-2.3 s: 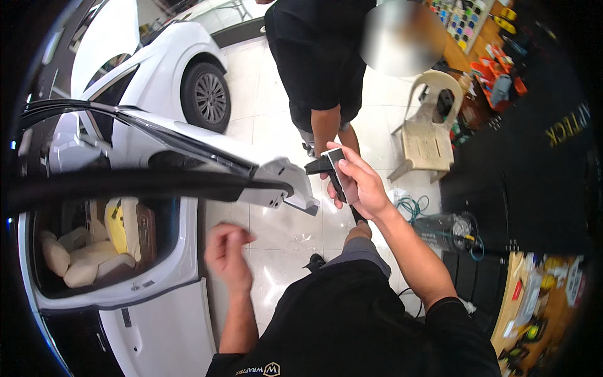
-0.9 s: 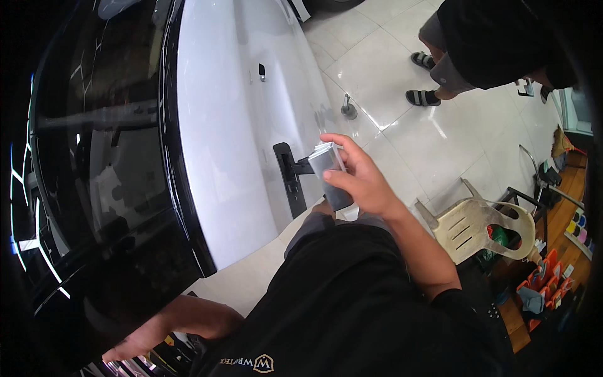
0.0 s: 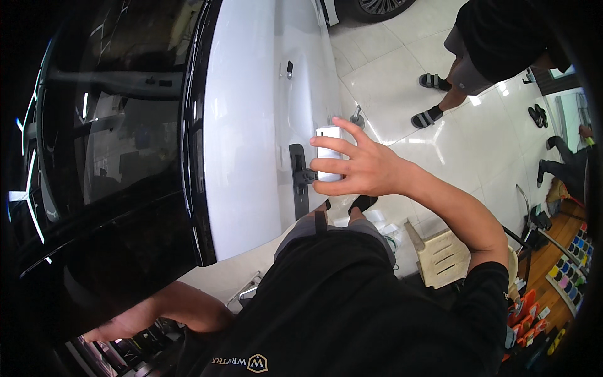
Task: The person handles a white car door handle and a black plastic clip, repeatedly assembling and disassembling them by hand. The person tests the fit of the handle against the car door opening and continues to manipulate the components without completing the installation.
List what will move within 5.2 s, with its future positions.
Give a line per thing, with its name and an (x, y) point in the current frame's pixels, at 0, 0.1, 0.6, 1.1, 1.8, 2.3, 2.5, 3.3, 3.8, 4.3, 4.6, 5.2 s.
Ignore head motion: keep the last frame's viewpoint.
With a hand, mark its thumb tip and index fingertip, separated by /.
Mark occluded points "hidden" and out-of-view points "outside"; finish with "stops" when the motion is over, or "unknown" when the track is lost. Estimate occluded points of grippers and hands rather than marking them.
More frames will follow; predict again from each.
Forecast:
white door handle cap with black stem: (328, 155) (329, 153) (330, 154) (342, 175) (332, 181) (325, 192) (325, 194) (324, 193) (327, 193) (329, 191) (360, 186) (414, 142)
white front car door: (217, 137) (217, 135) (217, 134) (215, 131) (214, 129) (212, 127) (212, 128) (210, 127) (210, 127) (209, 126) (184, 122) (157, 113)
left hand: (82, 328)/(67, 280) (82, 327)/(67, 282) (81, 331)/(64, 287) (81, 325)/(64, 284) (81, 322)/(63, 277) (80, 322)/(62, 276) (81, 321)/(64, 275) (82, 320)/(64, 273) (87, 327)/(62, 280) (80, 322)/(64, 282) (77, 324)/(56, 296) (77, 304)/(56, 279)
right hand: (336, 179)/(325, 183) (336, 177)/(325, 183) (337, 175)/(325, 183) (342, 168)/(335, 145) (331, 166)/(319, 153) (324, 182)/(325, 158) (323, 184)/(325, 158) (321, 184)/(324, 157) (325, 182)/(324, 150) (326, 176)/(324, 150) (360, 171)/(359, 145) (433, 132)/(414, 114)

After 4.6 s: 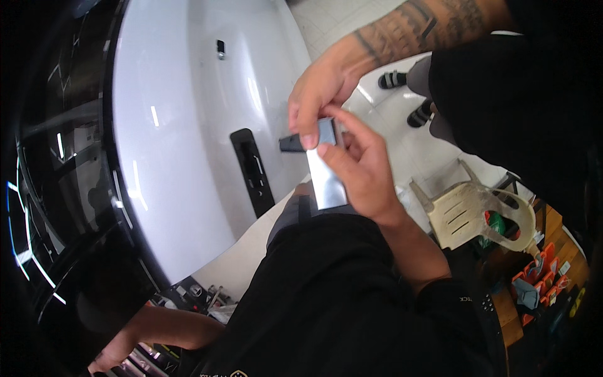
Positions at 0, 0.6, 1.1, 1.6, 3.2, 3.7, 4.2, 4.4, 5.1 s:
white door handle cap with black stem: (325, 165) (385, 94) (414, 87) (457, 77) hidden hidden hidden hidden hidden
hollow white door handle cap: hidden hidden hidden hidden (317, 363) (256, 319) (157, 199) (149, 174) (139, 102)
white front car door: (137, 141) (110, 144) (148, 123) (165, 88) (292, 227) (113, 228) outside stops
left hand: (85, 365)/(68, 344) (80, 348)/(64, 329) (96, 288)/(85, 269) (123, 235)/(111, 213) (321, 224)/(264, 166) (88, 262)/(55, 256) (153, 193)/(165, 190) (147, 163)/(153, 163) (135, 99)/(142, 95)
right hand: (319, 147)/(315, 114) (407, 75)/(378, 59) (445, 76)/(431, 59) (478, 67)/(460, 55) (317, 356)/(315, 365) (350, 335)/(354, 339) (160, 213)/(153, 208) (154, 187)/(147, 183) (142, 33)/(142, 30)

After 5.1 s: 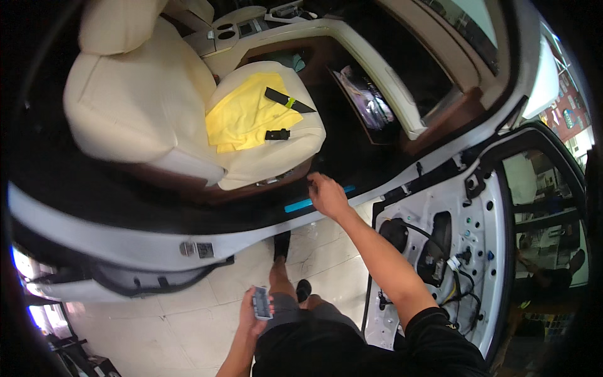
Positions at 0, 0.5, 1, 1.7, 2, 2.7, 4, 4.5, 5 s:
hollow white door handle cap: (261, 303) (257, 218) (298, 264) (207, 361) (149, 359) (122, 356) (134, 367) (136, 367) (135, 362)
black plastic clip: (277, 135) (285, 133) (318, 275) (225, 373) outside (117, 366) (134, 373) (137, 373) (136, 368)
left hand: (250, 288)/(264, 290) (246, 198)/(263, 198) (304, 279)/(309, 237) (220, 376)/(225, 351) (131, 341)/(157, 347) (109, 339)/(134, 357) (131, 350)/(148, 374) (130, 351)/(151, 372) (127, 345)/(147, 364)
right hand: (313, 189)/(312, 178) (288, 141)/(295, 137) (320, 289)/(325, 284) outside outside (133, 371)/(116, 361) outside/(131, 373) outside/(137, 372) (150, 376)/(135, 363)

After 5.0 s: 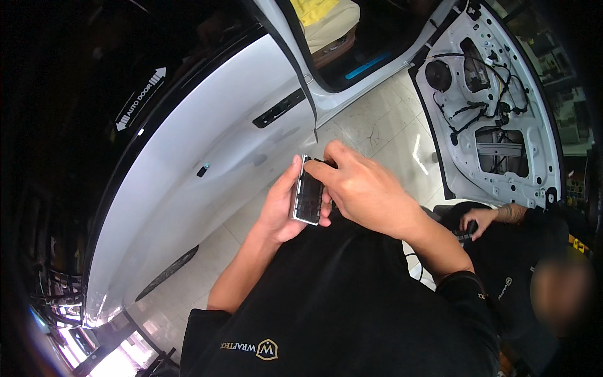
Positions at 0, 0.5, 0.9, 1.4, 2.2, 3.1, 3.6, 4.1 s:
hollow white door handle cap: (303, 191) (279, 203) (276, 211) (277, 219) (286, 201) (285, 204) (283, 206) (279, 208)
black plastic clip: (312, 191) (288, 199) (287, 232) (297, 219) (291, 198) (292, 204) (291, 207) (287, 212)
left hand: (293, 154)/(326, 173) (283, 200)/(311, 174) (277, 251)/(302, 205) (278, 244)/(306, 188) (274, 169)/(305, 179) (262, 166)/(308, 174) (259, 168)/(304, 172) (247, 172)/(305, 181)
right hand: (334, 193)/(316, 168) (342, 188)/(326, 147) (327, 226)/(308, 199) (296, 232)/(309, 203) (308, 234)/(281, 220) (308, 245)/(284, 233) (311, 244)/(287, 238) (303, 257)/(279, 246)

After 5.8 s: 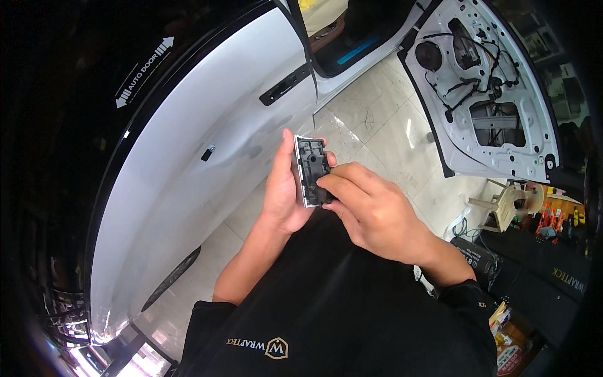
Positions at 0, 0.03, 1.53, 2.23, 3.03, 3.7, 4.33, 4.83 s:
hollow white door handle cap: (304, 172) (302, 171) (279, 192) (279, 181) (269, 178) (268, 209) (273, 230) (282, 262)
black plastic clip: (315, 172) (313, 172) (291, 204) (287, 190) (294, 173) (291, 206) (288, 251) (297, 288)
left hand: (277, 130)/(322, 140) (276, 131)/(321, 141) (295, 218)/(278, 214) (303, 209)/(273, 199) (301, 200)/(279, 151) (257, 202)/(289, 167) (263, 265)/(301, 214) (290, 305)/(308, 246)
right hand: (336, 206)/(323, 182) (335, 207)/(322, 183) (306, 233)/(302, 210) (299, 217)/(297, 192) (288, 179)/(298, 160) (295, 218)/(298, 188) (283, 267)/(295, 250) (307, 294)/(307, 284)

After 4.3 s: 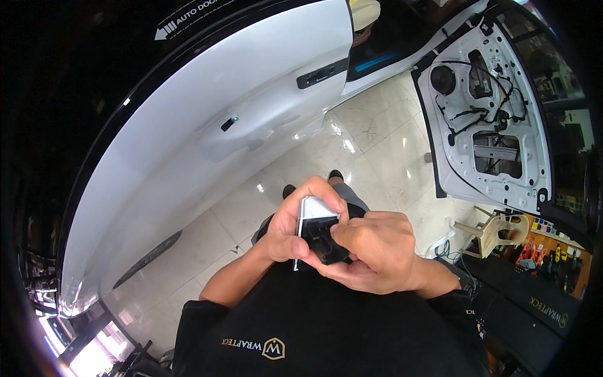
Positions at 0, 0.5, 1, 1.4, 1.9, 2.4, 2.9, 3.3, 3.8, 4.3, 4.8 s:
hollow white door handle cap: (311, 215) (318, 251) (310, 225) (310, 223) (314, 226) (312, 225) (306, 228) (305, 235) (302, 240) stops
black plastic clip: (324, 239) (329, 281) (325, 222) (324, 221) (327, 224) (327, 224) (323, 228) (323, 235) (318, 244) stops
left hand: (300, 251)/(338, 203) (320, 300)/(351, 235) (306, 172)/(348, 193) (306, 174)/(348, 201) (306, 176)/(351, 203) (303, 176)/(342, 194) (300, 177)/(342, 199) (299, 182)/(342, 203) (298, 186)/(343, 208) (300, 190)/(342, 211) (298, 199)/(344, 212)
right hand: (310, 259)/(336, 239) (333, 289)/(340, 277) (325, 227)/(354, 209) (329, 215)/(351, 203) (329, 219)/(353, 209) (329, 222)/(351, 206) (327, 230)/(351, 210) (325, 241)/(349, 220) (325, 243)/(353, 234) (321, 248)/(348, 235) (316, 245)/(344, 232)

